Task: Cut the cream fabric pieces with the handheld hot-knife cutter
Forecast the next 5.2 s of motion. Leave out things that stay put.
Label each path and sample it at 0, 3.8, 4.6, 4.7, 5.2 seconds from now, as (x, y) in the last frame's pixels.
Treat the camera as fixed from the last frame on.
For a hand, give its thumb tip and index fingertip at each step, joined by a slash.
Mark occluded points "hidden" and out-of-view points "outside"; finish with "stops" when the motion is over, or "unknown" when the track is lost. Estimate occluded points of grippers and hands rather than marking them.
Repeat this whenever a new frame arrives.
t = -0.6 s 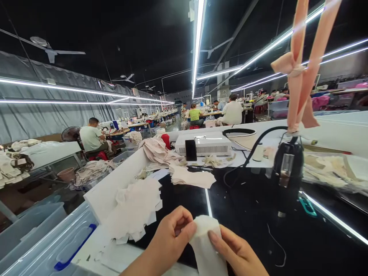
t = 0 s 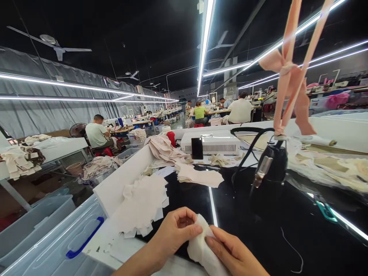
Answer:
teal thread snips: (324, 210) outside outside stops
cream fabric piece: (204, 247) outside outside stops
left hand: (208, 229)/(197, 227) outside outside outside outside
right hand: (203, 235)/(210, 253) outside outside outside outside

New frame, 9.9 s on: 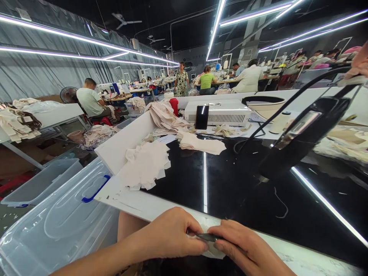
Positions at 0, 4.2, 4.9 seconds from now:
cream fabric piece: (213, 250) (195, 144) (197, 144)
left hand: (203, 249)/(185, 246) (185, 138)/(187, 140) (187, 137)/(189, 142)

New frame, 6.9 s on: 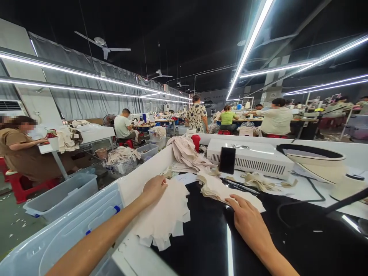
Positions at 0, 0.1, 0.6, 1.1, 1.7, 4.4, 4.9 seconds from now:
black hot-knife cutter: outside outside outside outside outside outside (343, 230)
cream fabric piece: (164, 209) (164, 209) (165, 210) (165, 209) (194, 216) outside outside
left hand: (169, 185)/(166, 184) (169, 185)/(165, 184) (176, 189)/(173, 186) (174, 184)/(171, 181) (192, 191)/(189, 200) outside outside
right hand: (240, 210)/(225, 199) (240, 210)/(225, 199) (239, 210)/(224, 200) (237, 210)/(223, 201) (218, 202)/(201, 200) outside (309, 224)/(317, 215)

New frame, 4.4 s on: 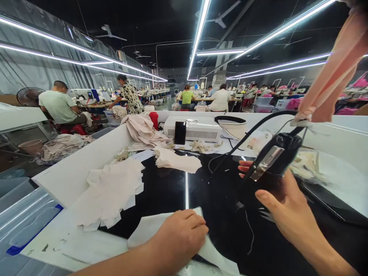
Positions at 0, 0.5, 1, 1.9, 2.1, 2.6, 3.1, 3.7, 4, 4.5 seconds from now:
black hot-knife cutter: (270, 166) (232, 166) (227, 164) (227, 166) (227, 167) (226, 167) (225, 167) (225, 168) (227, 167) (224, 168)
left hand: (202, 233)/(206, 236) (208, 231)/(206, 226) (207, 230)/(205, 230) (204, 228)/(204, 224) (203, 231)/(203, 229) (203, 231)/(201, 233) (201, 229)/(197, 235) (203, 230)/(201, 227) (204, 230)/(202, 226) (202, 231)/(201, 222)
right hand: (246, 181)/(250, 164) (216, 168)/(222, 161) (216, 167)/(218, 158) (214, 169)/(216, 159) (214, 170)/(216, 160) (213, 170)/(216, 160) (212, 169)/(215, 160) stops

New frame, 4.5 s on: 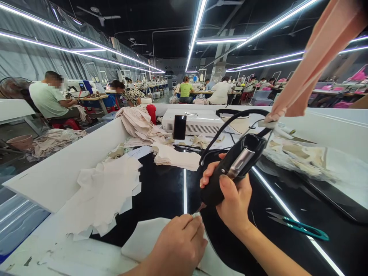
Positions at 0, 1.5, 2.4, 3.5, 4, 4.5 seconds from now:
black hot-knife cutter: (233, 169) (253, 174) (305, 209) (303, 209) (302, 206) (309, 210)
cream fabric piece: (160, 238) (156, 235) (167, 231) (166, 229) stops
left hand: (206, 235)/(204, 224) (200, 219)/(201, 218) (228, 258)/(225, 263) (229, 267)/(226, 250) (226, 265)/(224, 252) (225, 262)/(223, 248)
right hand: (217, 171)/(220, 160) (221, 179)/(237, 168) (276, 217)/(269, 193) (273, 216)/(267, 193) (270, 213)/(270, 197) (276, 217)/(270, 194)

